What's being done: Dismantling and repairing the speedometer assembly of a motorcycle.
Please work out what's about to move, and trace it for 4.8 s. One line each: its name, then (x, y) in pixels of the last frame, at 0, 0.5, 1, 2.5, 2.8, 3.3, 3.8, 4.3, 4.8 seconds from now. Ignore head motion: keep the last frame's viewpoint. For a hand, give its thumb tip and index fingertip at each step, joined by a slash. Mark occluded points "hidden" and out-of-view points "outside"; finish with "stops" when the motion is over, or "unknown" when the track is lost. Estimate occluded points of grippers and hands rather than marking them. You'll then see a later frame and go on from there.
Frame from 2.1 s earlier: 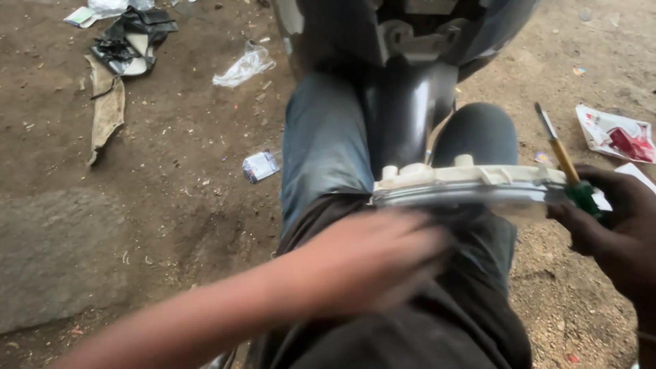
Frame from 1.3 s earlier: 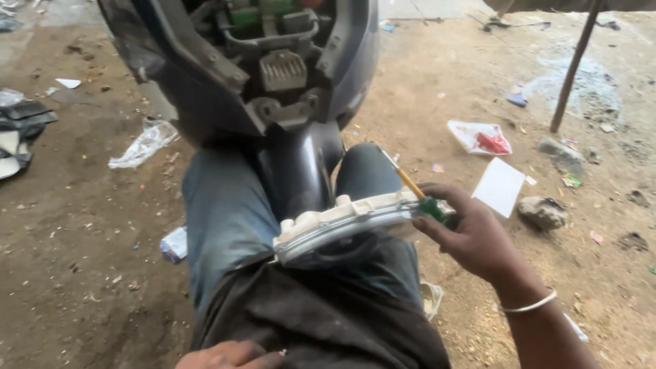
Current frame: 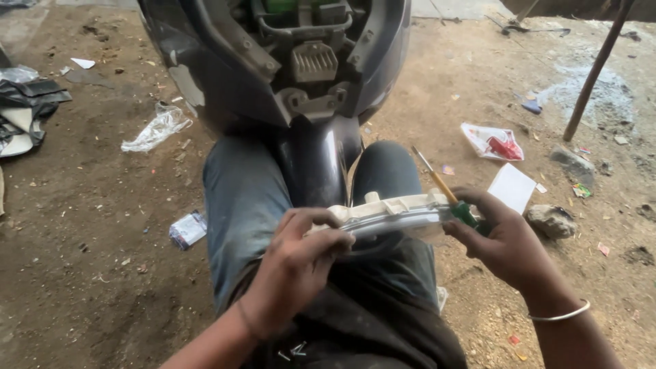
white speedometer assembly with clear cover: (381, 219) (391, 220) (392, 219) (398, 211) (404, 216) (402, 217) (406, 220) (409, 225) (408, 225)
screwdriver with green handle and yellow shaft: (451, 198) (454, 201) (456, 199) (432, 306) (436, 312) (438, 314) (430, 332) (434, 337) (432, 332)
left hand: (344, 247)/(350, 238) (348, 236)/(353, 226) (351, 241)/(354, 229) (368, 242)/(363, 218) (371, 247)/(368, 223) (368, 248)/(368, 225) (370, 252)/(372, 235) (374, 263)/(374, 243) (384, 270)/(372, 240)
right hand: (447, 226)/(446, 199) (452, 228)/(451, 199) (453, 228)/(455, 198) (440, 333)/(448, 305) (446, 337)/(450, 308) (441, 336)/(447, 313) (437, 355)/(445, 339) (441, 368)/(444, 346) (445, 357)/(441, 337)

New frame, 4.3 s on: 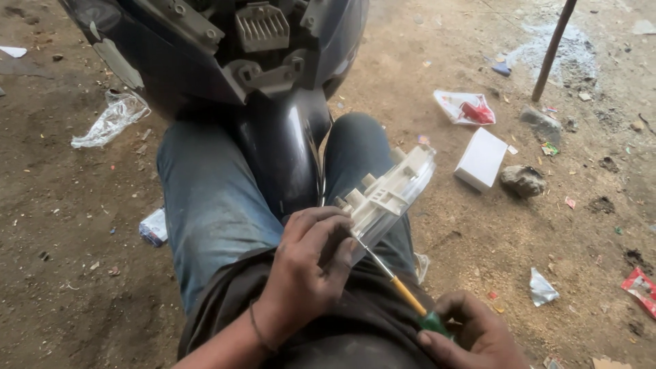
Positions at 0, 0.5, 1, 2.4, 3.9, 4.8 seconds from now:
white speedometer assembly with clear cover: (383, 202) (383, 203) (383, 208) (383, 203) (377, 195) (366, 192)
screwdriver with green handle and yellow shaft: (420, 311) (417, 305) (414, 314) (412, 311) (403, 296) (406, 265)
left hand: (351, 245)/(349, 224) (361, 251)/(347, 222) (356, 254)/(345, 232) (347, 254)/(345, 226) (344, 234)/(335, 214) (330, 213)/(324, 199)
right hand: (428, 339)/(430, 318) (431, 329)/(426, 309) (427, 345)/(429, 323) (431, 328)/(421, 325) (448, 350)/(432, 316) (436, 313)/(460, 291)

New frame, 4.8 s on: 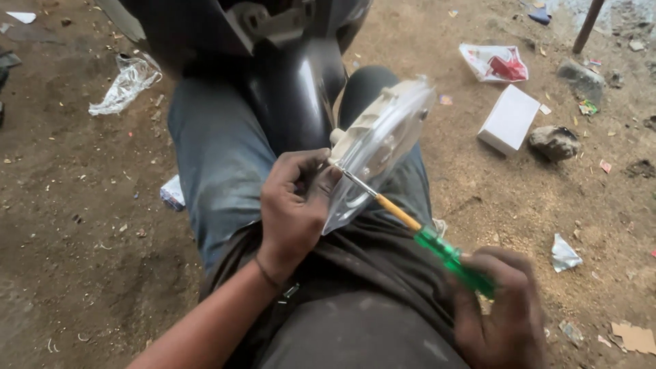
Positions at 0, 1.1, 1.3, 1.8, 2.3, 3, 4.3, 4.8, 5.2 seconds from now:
white speedometer assembly with clear cover: (375, 150) (379, 153) (378, 154) (377, 149) (391, 151) (383, 151) stops
screwdriver with green handle and yellow shaft: (416, 228) (419, 230) (420, 227) (420, 232) (418, 227) (428, 238) (428, 239) (432, 242) (435, 242)
small silver screw: (337, 167) (338, 167) (338, 168) (338, 167) (355, 168) (347, 181) (345, 181) (350, 184) (351, 188)
left hand: (336, 173)/(329, 158) (346, 176)/(334, 154) (347, 179)/(335, 157) (347, 177)/(335, 154) (357, 186)/(346, 163) (353, 195)/(346, 160) (350, 193)/(346, 154) (352, 193)/(349, 159) (351, 193)/(350, 159)
right hand: (446, 277)/(474, 255) (455, 278)/(475, 273) (459, 277)/(478, 269) (445, 290)/(474, 257) (456, 289)/(488, 265) (475, 291)/(497, 271) (463, 293)/(487, 261) (468, 291)/(501, 264) (481, 277)/(487, 243)

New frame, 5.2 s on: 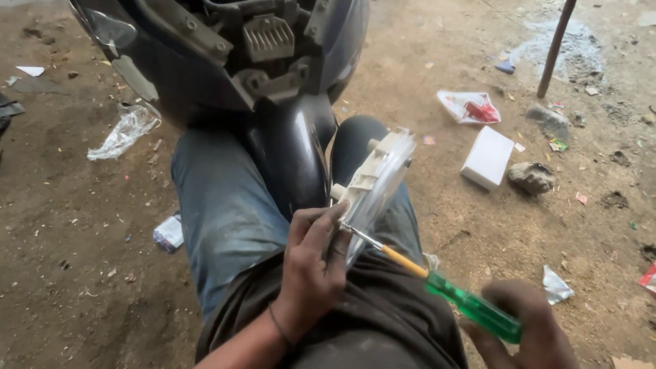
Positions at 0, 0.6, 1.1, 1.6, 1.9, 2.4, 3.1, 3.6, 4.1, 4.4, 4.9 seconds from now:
screwdriver with green handle and yellow shaft: (424, 275) (423, 281) (421, 282) (420, 285) (413, 280) (409, 272) (416, 278) (421, 270) (427, 272) (419, 273) (422, 265)
left hand: (345, 231)/(343, 202) (344, 232)/(344, 207) (341, 232)/(339, 208) (345, 234)/(341, 213) (341, 229)/(339, 215) (340, 229)/(337, 217) (340, 231)/(339, 219) (345, 230)/(343, 217) (346, 241)/(340, 210) (345, 240)/(336, 210) (362, 240)/(340, 208)
right hand: (469, 307)/(471, 274) (462, 329)/(471, 303) (458, 322)/(467, 297) (455, 315)/(463, 281) (473, 308)/(463, 297) (473, 309)/(471, 302) (474, 302)/(459, 293) (469, 304)/(464, 284) (469, 314)/(469, 286) (459, 313)/(453, 286) (474, 299)/(470, 296)

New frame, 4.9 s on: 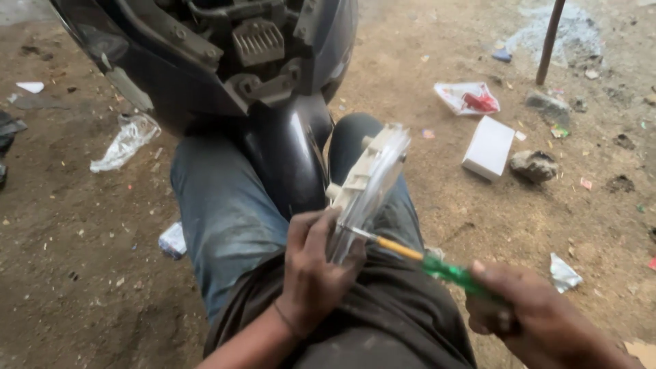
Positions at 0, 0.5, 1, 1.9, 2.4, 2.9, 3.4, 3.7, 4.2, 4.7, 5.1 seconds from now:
white speedometer assembly with clear cover: (366, 188) (366, 182) (365, 181) (366, 186) (357, 196) (352, 197) (369, 190) (372, 196) (375, 193) stops
screwdriver with green handle and yellow shaft: (420, 257) (418, 255) (421, 254) (411, 265) (406, 265) (400, 272) (413, 290) (421, 279) (419, 276) (421, 278) (424, 283)
left hand: (357, 234)/(334, 203) (358, 230)/(337, 198) (359, 230)/(337, 201) (356, 233)/(336, 204) (356, 242)/(316, 191) (358, 240)/(327, 185) (371, 241)/(343, 184) (376, 245)/(346, 185) (383, 241)/(350, 184) (388, 244)/(347, 183) (380, 238)/(349, 182)
right hand: (473, 288)/(470, 286) (465, 301)/(467, 264) (482, 276)/(487, 271) (451, 290)/(442, 271) (459, 309)/(425, 290) (442, 314)/(421, 296) (446, 320)/(434, 289) (455, 307)/(438, 292) (453, 310)/(439, 287) (450, 310)/(438, 287) (460, 309)/(441, 290)

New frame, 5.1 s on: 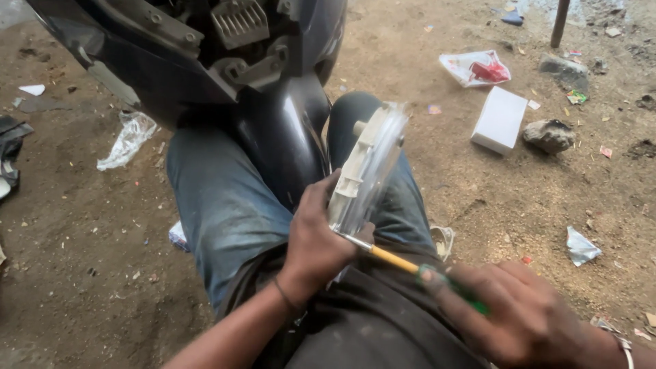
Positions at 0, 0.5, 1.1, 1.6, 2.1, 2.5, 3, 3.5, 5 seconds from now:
white speedometer assembly with clear cover: (364, 177) (368, 178) (367, 179) (328, 177) (324, 180) (335, 180) (334, 187) (324, 187) (309, 190)
screwdriver with green handle and yellow shaft: (415, 270) (417, 272) (440, 264) (281, 319) (276, 327) (272, 334) (267, 343) (323, 249) (301, 287)
left hand: (369, 226)/(335, 169) (369, 227)/(339, 172) (366, 223)/(344, 159) (313, 205)/(314, 154) (303, 203)/(318, 158) (312, 206)/(322, 154) (313, 208)/(320, 162) (303, 200)/(302, 163) (292, 204)/(314, 169)
right hand: (453, 295)/(433, 277) (440, 302)/(429, 269) (463, 290)/(458, 259) (307, 324)/(283, 310) (304, 314)/(312, 301) (303, 315)/(306, 305) (296, 330)/(287, 318) (319, 270)/(316, 261) (289, 260)/(280, 253)

